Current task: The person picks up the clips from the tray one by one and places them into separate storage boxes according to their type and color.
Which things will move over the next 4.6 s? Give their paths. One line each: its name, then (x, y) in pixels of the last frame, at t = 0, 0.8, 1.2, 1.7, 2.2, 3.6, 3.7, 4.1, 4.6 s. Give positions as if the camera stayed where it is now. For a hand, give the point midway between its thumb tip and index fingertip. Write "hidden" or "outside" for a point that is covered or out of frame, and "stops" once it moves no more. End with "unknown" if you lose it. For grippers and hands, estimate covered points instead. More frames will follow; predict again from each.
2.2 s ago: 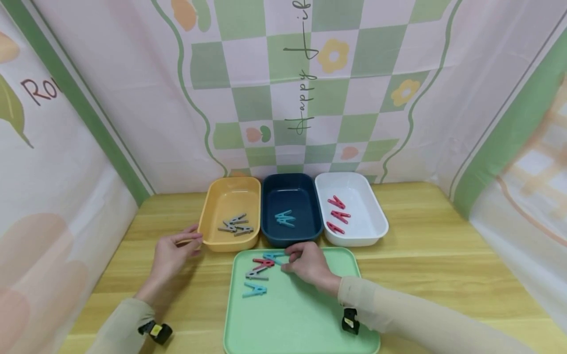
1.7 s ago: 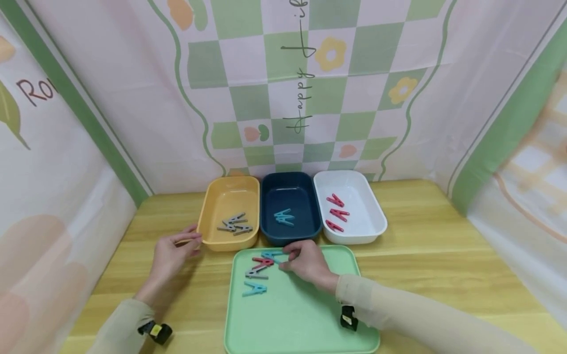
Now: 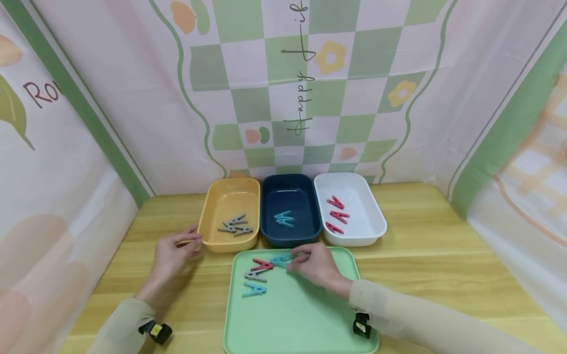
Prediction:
teal clothespin: (281, 261) (282, 249) (285, 226) (284, 204) (281, 197) (279, 196) (287, 207) stops
right hand: (300, 262) (304, 250) (306, 226) (304, 206) (300, 197) (297, 195) (298, 195) (298, 190) (296, 211)

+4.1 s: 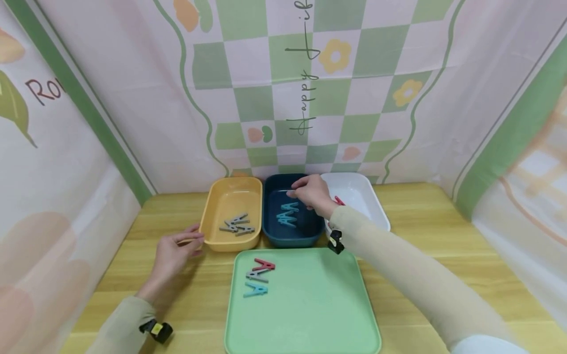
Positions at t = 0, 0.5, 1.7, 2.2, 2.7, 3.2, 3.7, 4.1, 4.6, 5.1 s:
right hand: (301, 190) (299, 211) (306, 246) (302, 253) (296, 257) (290, 258) (286, 263) (284, 266) (282, 268) (281, 269)

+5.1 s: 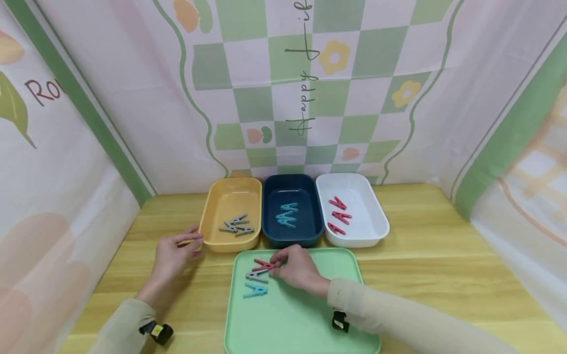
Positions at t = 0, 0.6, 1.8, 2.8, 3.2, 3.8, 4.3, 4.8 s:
red clothespin: (265, 265) (265, 266) (272, 258) (297, 243) (307, 239) (337, 218) (344, 209) (342, 214)
right hand: (280, 269) (281, 271) (289, 262) (317, 248) (326, 244) (353, 223) (363, 213) (360, 217)

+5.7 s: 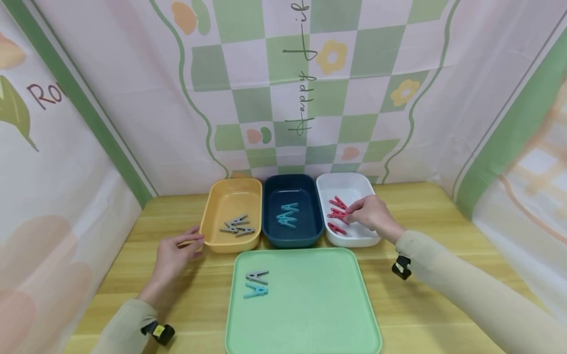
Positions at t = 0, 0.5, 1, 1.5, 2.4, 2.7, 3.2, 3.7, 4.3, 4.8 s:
right hand: (357, 218) (358, 219) (360, 216) (357, 211) (357, 233) (355, 243) (354, 255) (352, 262) (346, 269) (327, 274)

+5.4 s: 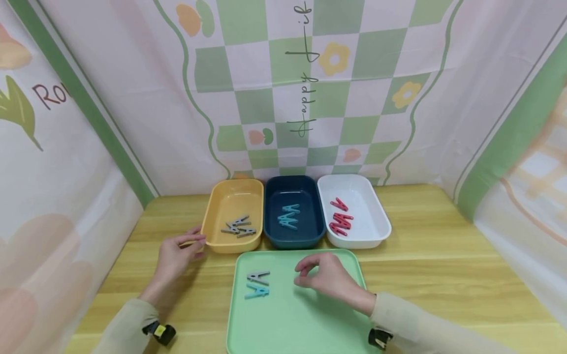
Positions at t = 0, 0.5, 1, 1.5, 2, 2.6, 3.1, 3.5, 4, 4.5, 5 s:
gray clothespin: (258, 278) (258, 278) (258, 278) (258, 278) (258, 277) (258, 275) (259, 275) (259, 275) (262, 275) (264, 274) (266, 271)
right hand: (307, 276) (297, 277) (287, 278) (282, 277) (278, 277) (276, 277) (277, 278) (277, 277) (280, 277) (283, 275) (284, 271)

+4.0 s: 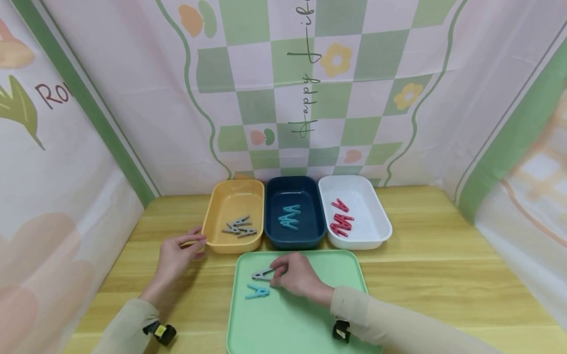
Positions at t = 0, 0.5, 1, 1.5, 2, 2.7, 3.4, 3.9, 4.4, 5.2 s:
gray clothespin: (262, 275) (265, 275) (267, 271) (268, 263) (264, 253) (261, 235) (254, 218) (246, 212) (238, 207) (230, 201)
right hand: (281, 278) (283, 276) (285, 272) (287, 264) (285, 253) (282, 236) (275, 218) (266, 213) (257, 206) (247, 201)

